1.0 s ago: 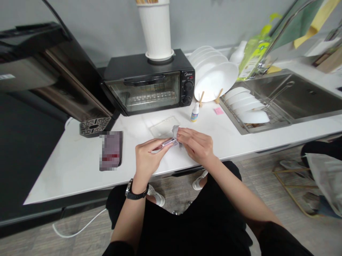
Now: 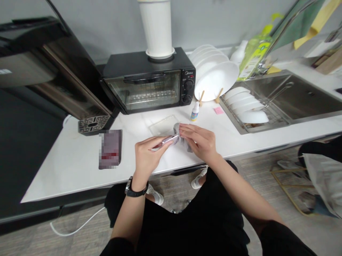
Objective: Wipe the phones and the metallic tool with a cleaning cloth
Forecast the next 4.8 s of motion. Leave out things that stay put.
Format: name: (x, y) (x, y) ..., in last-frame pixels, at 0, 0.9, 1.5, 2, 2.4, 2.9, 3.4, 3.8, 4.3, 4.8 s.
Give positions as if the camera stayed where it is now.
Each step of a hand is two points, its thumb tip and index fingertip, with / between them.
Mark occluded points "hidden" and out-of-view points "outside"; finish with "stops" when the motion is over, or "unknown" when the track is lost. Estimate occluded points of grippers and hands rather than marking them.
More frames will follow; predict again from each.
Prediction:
purple smartphone: (170, 139) (166, 144) (177, 143) (174, 147) (175, 146) (175, 147) (173, 146) (171, 146) (172, 143) (171, 143)
light gray cleaning cloth: (180, 135) (170, 137) (195, 143) (160, 148) (189, 144) (161, 148) (173, 149) (177, 146) (160, 149) (169, 147)
left hand: (172, 145)/(173, 139) (172, 148)/(171, 138) (167, 153)/(171, 145) (162, 155)/(167, 154) (167, 154)/(169, 150) (164, 154)/(166, 157) (165, 154)/(166, 151) (164, 152)/(166, 149) (155, 154)/(161, 157) (163, 152)/(165, 147)
right hand: (187, 140)/(180, 134) (178, 148)/(171, 141) (197, 140)/(196, 136) (166, 163)/(157, 157) (190, 147)/(182, 140) (171, 162)/(160, 155) (181, 153)/(172, 147) (186, 149)/(179, 142) (165, 159)/(155, 154) (176, 151)/(168, 143)

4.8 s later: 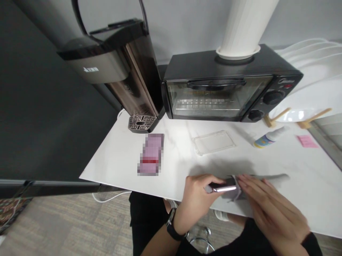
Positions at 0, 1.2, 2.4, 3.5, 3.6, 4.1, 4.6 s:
purple smartphone: (243, 184) (242, 185) (242, 184) (242, 184) (244, 185) (248, 189) (242, 185)
light gray cleaning cloth: (236, 188) (220, 180) (230, 179) (226, 178) (228, 179) (268, 185) (223, 193)
left hand: (225, 191)/(231, 186) (219, 186)/(223, 196) (220, 186)/(227, 193) (217, 185)/(219, 197) (218, 186)/(222, 199) (238, 193)/(244, 191) (223, 190)/(229, 193)
right hand: (247, 198)/(240, 184) (225, 204)/(213, 193) (230, 204)/(219, 188) (224, 204)/(213, 190) (226, 207)/(215, 192) (272, 201)/(262, 183) (232, 205)/(225, 184)

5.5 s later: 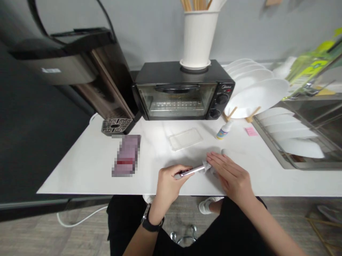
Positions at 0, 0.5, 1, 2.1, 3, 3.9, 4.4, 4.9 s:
purple smartphone: (200, 169) (198, 164) (204, 165) (198, 165) (200, 172) (208, 156) (208, 159) hidden
light gray cleaning cloth: (211, 166) (182, 172) (205, 167) (186, 179) (193, 182) (221, 174) (234, 169) (194, 164)
left hand: (192, 174)/(195, 170) (177, 175)/(184, 176) (192, 174)/(196, 171) (184, 175)/(188, 178) (186, 183)/(191, 173) (220, 165)/(204, 142) (219, 172)/(205, 147) unknown
right hand: (219, 173)/(211, 160) (186, 184)/(178, 167) (215, 175)/(207, 164) (192, 183)/(182, 173) (189, 205)/(177, 197) (219, 178)/(215, 164) (241, 171)/(235, 159) (211, 181)/(197, 164)

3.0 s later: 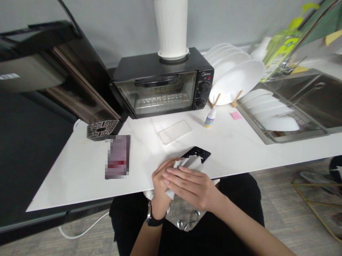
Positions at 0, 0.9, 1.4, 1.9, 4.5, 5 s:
purple smartphone: (189, 160) (195, 144) (194, 147) hidden (183, 156) (182, 156)
light gray cleaning cloth: (183, 171) (208, 159) (219, 152) (178, 152) (177, 138) (193, 149)
left hand: (177, 172)/(181, 163) (206, 151)/(189, 132) (205, 157)/(190, 136) unknown
right hand: (181, 192)/(168, 186) (207, 163)/(202, 150) (226, 153)/(219, 143) (195, 166)/(180, 153) (187, 143)/(177, 128) (202, 166)/(196, 144)

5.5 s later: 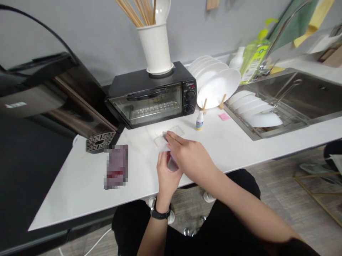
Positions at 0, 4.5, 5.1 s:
light gray cleaning cloth: (166, 142) (171, 152) (163, 143)
right hand: (177, 150)/(168, 138) (183, 168)/(174, 150) (177, 148)/(170, 138)

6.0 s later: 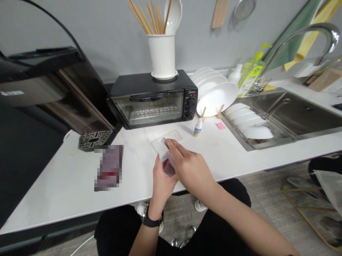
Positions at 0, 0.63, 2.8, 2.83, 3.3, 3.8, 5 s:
purple smartphone: (169, 164) (168, 158) (174, 159) (174, 159) (171, 161) (177, 158) (179, 170)
light gray cleaning cloth: (163, 149) (176, 161) (183, 170) (184, 170) (162, 150) (181, 159) (186, 156)
left hand: (180, 167)/(173, 153) (178, 167)/(172, 148) (181, 167)/(173, 149) (180, 167)/(173, 149) (181, 167)/(173, 150) (178, 169)/(180, 152) (180, 179)/(177, 152)
right hand: (180, 157)/(169, 141) (189, 176)/(180, 155) (190, 182)/(188, 164) (192, 184)/(189, 166) (175, 147)/(159, 144) (191, 176)/(175, 162) (188, 170)/(183, 155)

